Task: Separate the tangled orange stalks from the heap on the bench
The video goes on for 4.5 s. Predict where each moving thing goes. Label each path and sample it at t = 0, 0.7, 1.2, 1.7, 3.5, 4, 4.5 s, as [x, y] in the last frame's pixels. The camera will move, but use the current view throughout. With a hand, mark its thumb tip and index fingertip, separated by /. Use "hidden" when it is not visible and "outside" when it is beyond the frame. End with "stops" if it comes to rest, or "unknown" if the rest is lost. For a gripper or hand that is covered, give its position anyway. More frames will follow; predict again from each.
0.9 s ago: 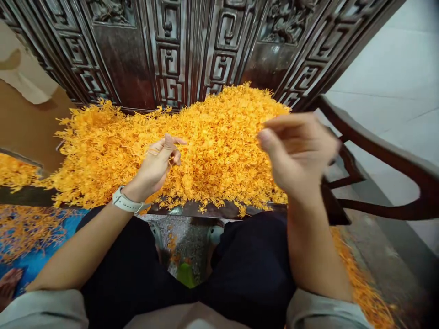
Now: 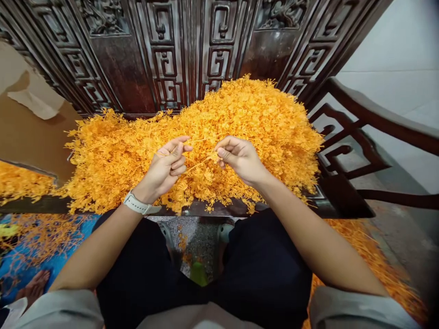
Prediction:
branched orange stalk: [198, 164] [188, 160] [196, 152] [202, 150] [197, 156] [214, 154] [205, 160]
left hand: [186, 143]/[187, 139] [202, 157]/[201, 156] [202, 156]/[199, 149] [208, 155]/[199, 158] [195, 152]/[193, 150] [217, 163]/[213, 172] [215, 166]/[208, 157]
right hand: [212, 151]/[215, 153] [217, 147]/[218, 149] [202, 148]/[204, 152] unknown

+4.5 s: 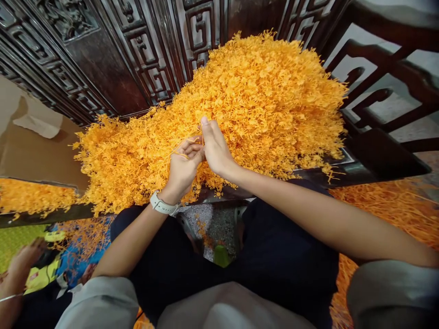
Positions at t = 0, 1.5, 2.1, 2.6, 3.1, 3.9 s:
branched orange stalk: [198, 146] [174, 140] [186, 148] [85, 103] hidden outside
left hand: [210, 150]/[202, 141] [170, 138]/[171, 144] [190, 140]/[189, 151] [88, 93]/[99, 105] unknown
right hand: [201, 118]/[194, 134] [275, 29]/[266, 69] [203, 118]/[202, 129] [223, 101]/[223, 81] [253, 66]/[233, 67] outside/[310, 7]

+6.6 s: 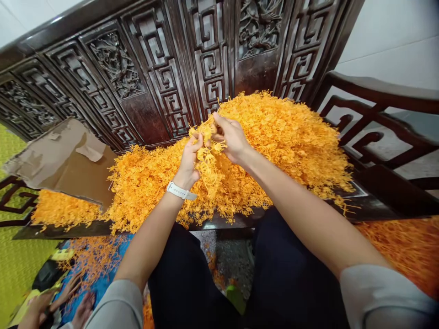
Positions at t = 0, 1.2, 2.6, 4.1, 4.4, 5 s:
branched orange stalk: [204, 142] [190, 137] [181, 121] [157, 120] [186, 132] [271, 100]
left hand: [205, 134]/[201, 139] [195, 128]/[193, 142] [188, 136]/[186, 144] [146, 124]/[149, 124] [186, 128]/[193, 128] [186, 155]/[183, 154]
right hand: [214, 102]/[220, 128] [231, 88]/[224, 118] [266, 90]/[271, 104] [202, 138]/[200, 137] [189, 132]/[186, 136] [249, 84]/[245, 98]

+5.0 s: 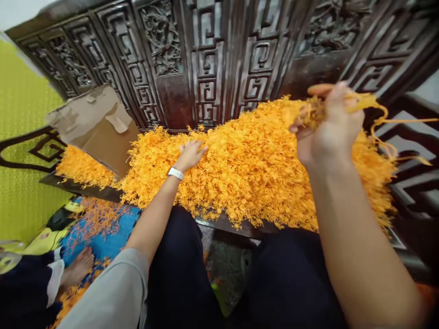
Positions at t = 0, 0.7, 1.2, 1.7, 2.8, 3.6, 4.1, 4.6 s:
branched orange stalk: hidden hidden [183, 129] [213, 122] [186, 128] [242, 139] outside hidden
left hand: [211, 147]/[207, 145] [226, 126]/[226, 132] [182, 133]/[179, 136] [233, 124]/[233, 127] [209, 129]/[205, 131] [240, 170]/[242, 170] [225, 163]/[223, 162] [226, 155]/[222, 157]
right hand: [328, 81]/[311, 98] [231, 148]/[238, 154] [282, 115]/[278, 100] [233, 138]/[237, 142] [227, 152]/[234, 159] [239, 136]/[243, 148] outside/[372, 151] [230, 160]/[235, 163]

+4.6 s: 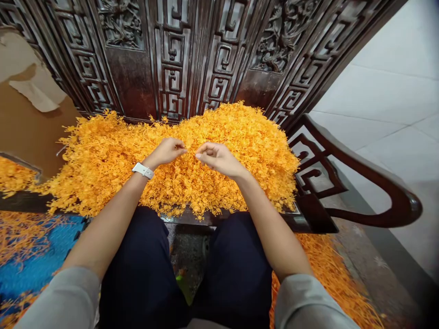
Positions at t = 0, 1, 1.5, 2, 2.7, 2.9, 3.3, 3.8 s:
orange stalk with florets: hidden hidden hidden hidden [221, 147] [224, 148] [221, 143] [205, 99]
left hand: [189, 150]/[185, 151] [191, 149]/[188, 137] [183, 150]/[185, 141] [194, 139]/[191, 117] [190, 153]/[185, 145] [185, 149]/[184, 144] [171, 141]/[177, 137] [132, 151]/[137, 144]
right hand: [194, 155]/[198, 157] [217, 131]/[222, 138] [208, 145]/[210, 143] [176, 158]/[181, 160] [224, 133]/[228, 136] [228, 132]/[233, 135] [221, 126]/[232, 126] [217, 85]/[231, 100]

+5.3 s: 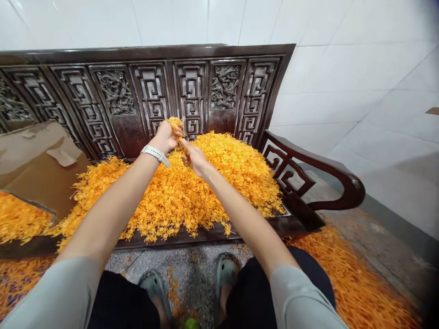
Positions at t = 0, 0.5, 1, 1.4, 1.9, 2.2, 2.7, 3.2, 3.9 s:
orange stalk with florets: [176, 131] [174, 132] [173, 134] [173, 135] [174, 133] [163, 134] [127, 136] [142, 126] [150, 128]
right hand: [182, 138]/[181, 151] [165, 173]/[169, 188] [193, 131]/[199, 133] [186, 149]/[186, 151] [175, 145]/[174, 159] [170, 152]/[175, 166] [160, 161]/[168, 167] [158, 161]/[161, 173] [169, 153]/[178, 146]

